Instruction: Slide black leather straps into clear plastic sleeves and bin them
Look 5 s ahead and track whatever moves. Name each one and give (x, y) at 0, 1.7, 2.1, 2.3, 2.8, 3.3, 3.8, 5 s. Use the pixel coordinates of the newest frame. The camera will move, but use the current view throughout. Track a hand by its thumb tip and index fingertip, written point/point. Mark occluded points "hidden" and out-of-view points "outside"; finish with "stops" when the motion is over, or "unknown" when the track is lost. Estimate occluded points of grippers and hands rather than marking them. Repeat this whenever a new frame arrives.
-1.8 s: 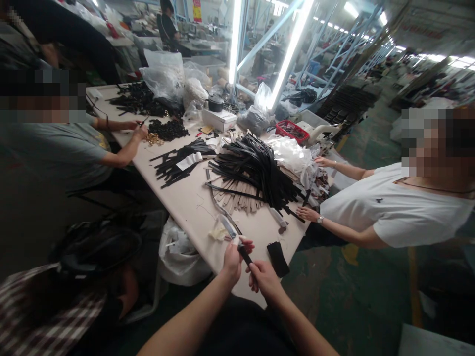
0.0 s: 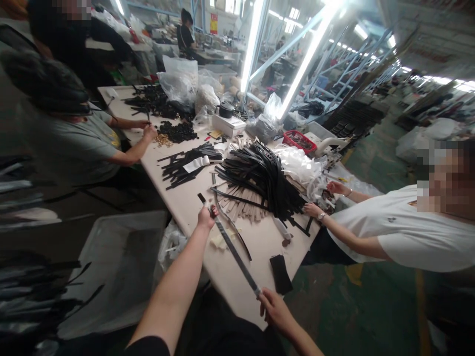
black leather strap: (235, 253) (221, 222) (223, 224) (222, 225) (216, 264) (127, 248) (132, 264) (132, 264)
clear plastic sleeve: (235, 253) (220, 212) (222, 211) (219, 211) (209, 241) (122, 238) hidden hidden
black strap in clear sleeve: (224, 215) (224, 215) (224, 215) (224, 215) (206, 241) (126, 244) hidden (147, 270)
black leather strap: (240, 200) (240, 200) (240, 200) (240, 200) (240, 200) (240, 200) (238, 198) (282, 225)
left hand: (211, 202)/(216, 201) (237, 224)/(236, 226) (230, 215)/(230, 217) unknown
right hand: (258, 295)/(258, 298) (243, 234)/(241, 234) (244, 238)/(242, 238) (238, 237)/(239, 234) (232, 282)/(227, 284) (232, 303)/(227, 301) (249, 212)/(249, 208) (276, 220)/(267, 221)

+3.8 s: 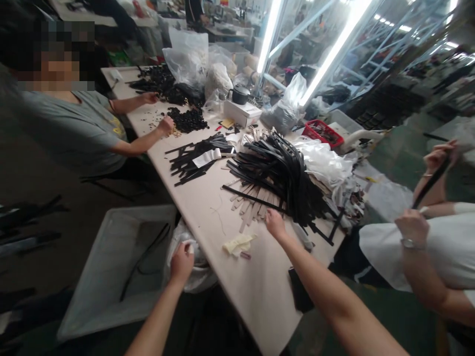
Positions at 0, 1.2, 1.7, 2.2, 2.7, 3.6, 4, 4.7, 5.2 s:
black leather strap: (254, 199) (317, 246) (303, 296) (291, 294) (289, 300) (284, 286) (284, 287) (272, 291) (268, 299)
clear plastic sleeve: hidden (253, 223) (279, 236) (301, 251) (275, 245) (275, 240) (277, 241) (277, 251) (257, 253)
left hand: (190, 250)/(192, 244) (255, 230)/(252, 228) (284, 236)/(285, 235) (303, 247)/(301, 245) (277, 244)/(278, 242) (278, 240)/(277, 237) (280, 240)/(279, 238) (276, 260)/(276, 263) (267, 267)/(267, 265)
right hand: (269, 219)/(268, 214) (327, 253)/(309, 248) (328, 290)/(315, 283) (314, 265)/(303, 261) (310, 287)/(295, 298) (303, 289)/(290, 300) (300, 289)/(289, 300) (283, 288)/(277, 299) (278, 307)/(271, 314)

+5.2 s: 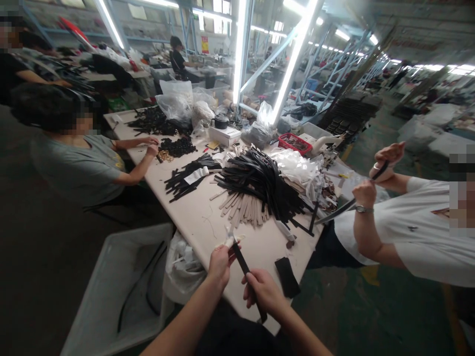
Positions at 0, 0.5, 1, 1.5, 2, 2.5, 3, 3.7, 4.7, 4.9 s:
black leather strap: (248, 278) (255, 283) (259, 294) (259, 284) (256, 282) (250, 292) (239, 272) (235, 262) (240, 260) (244, 265)
clear plastic sleeve: (231, 236) (235, 252) (243, 268) (241, 249) (242, 223) (231, 249) (214, 240) (223, 250) (227, 238) (233, 245)
left hand: (237, 244)/(239, 245) (242, 257)/(243, 257) (254, 277)/(255, 277) (257, 271)/(259, 269) (247, 228)/(253, 235) (242, 248)/(240, 255) (238, 255)/(240, 258) (233, 254)/(241, 256) (245, 253)/(244, 264) (252, 264)/(252, 277)
right hand: (244, 268)/(242, 277) (253, 285)/(252, 299) (259, 293)/(255, 308) (255, 279)/(253, 294) (258, 290)/(250, 302) (241, 275)/(240, 287) (240, 273)/(239, 284) (244, 274)/(244, 285) (257, 286)/(257, 294) (250, 249)/(249, 258)

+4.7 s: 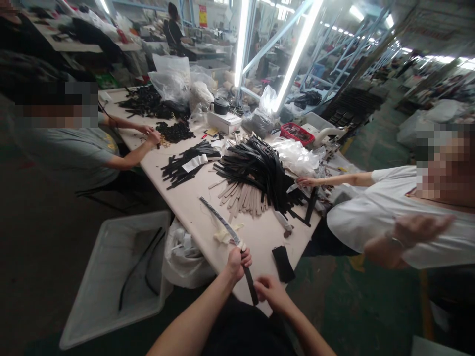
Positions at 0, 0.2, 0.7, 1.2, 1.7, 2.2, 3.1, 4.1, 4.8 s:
black leather strap: (239, 247) (243, 252) (233, 246) (234, 242) (241, 256) (243, 243) (247, 248) (250, 241) (244, 241)
clear plastic sleeve: (226, 226) (232, 233) (233, 246) (240, 264) (246, 272) (252, 263) (250, 250) (254, 237) (246, 242)
left hand: (244, 241)/(243, 252) (251, 252)/(251, 264) (201, 198)/(209, 197) (214, 194)/(219, 195) (237, 219)/(241, 220) (245, 232)/(245, 237) (248, 244)/(252, 250) unknown
right hand: (256, 272)/(255, 280) (250, 237)/(248, 245) (237, 252)/(235, 256) (227, 228)/(224, 234) (238, 222)/(233, 223) (240, 180)/(235, 187) (255, 257)/(254, 264) (257, 231)/(252, 231) (249, 231)/(245, 238)

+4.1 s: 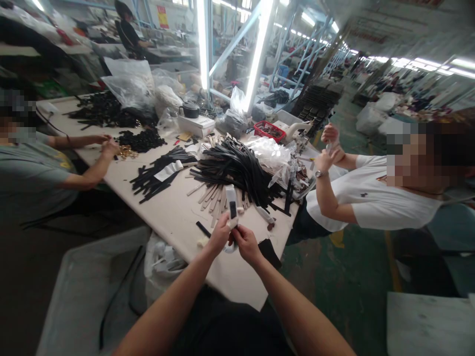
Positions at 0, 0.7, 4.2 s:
black leather strap: (229, 242) (225, 244) (117, 300)
right hand: (232, 231)/(229, 232) (225, 233)/(224, 240) (229, 186)/(230, 188)

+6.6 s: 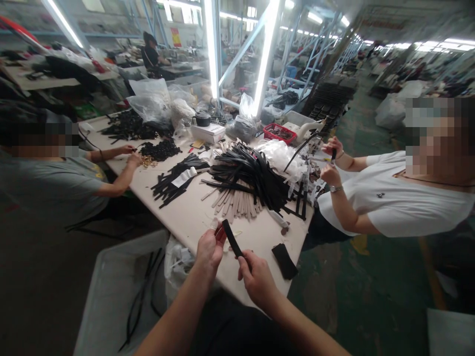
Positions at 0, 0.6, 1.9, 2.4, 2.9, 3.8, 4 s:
black leather strap: (240, 257) (238, 257) (241, 265) (233, 251) (246, 277) (250, 285) (241, 278)
clear plastic sleeve: (220, 228) (219, 226) (226, 236) (208, 214) (215, 230) (224, 251) (217, 247)
left hand: (217, 223)/(218, 222) (216, 222)/(217, 222) (232, 245)/(237, 250) (233, 231)/(242, 241) unknown
right hand: (239, 259)/(235, 260) (240, 262)/(233, 255) (235, 254)/(234, 266) (236, 255)/(233, 268) (235, 262)/(236, 275) (238, 272)/(241, 283) (240, 274)/(241, 285)

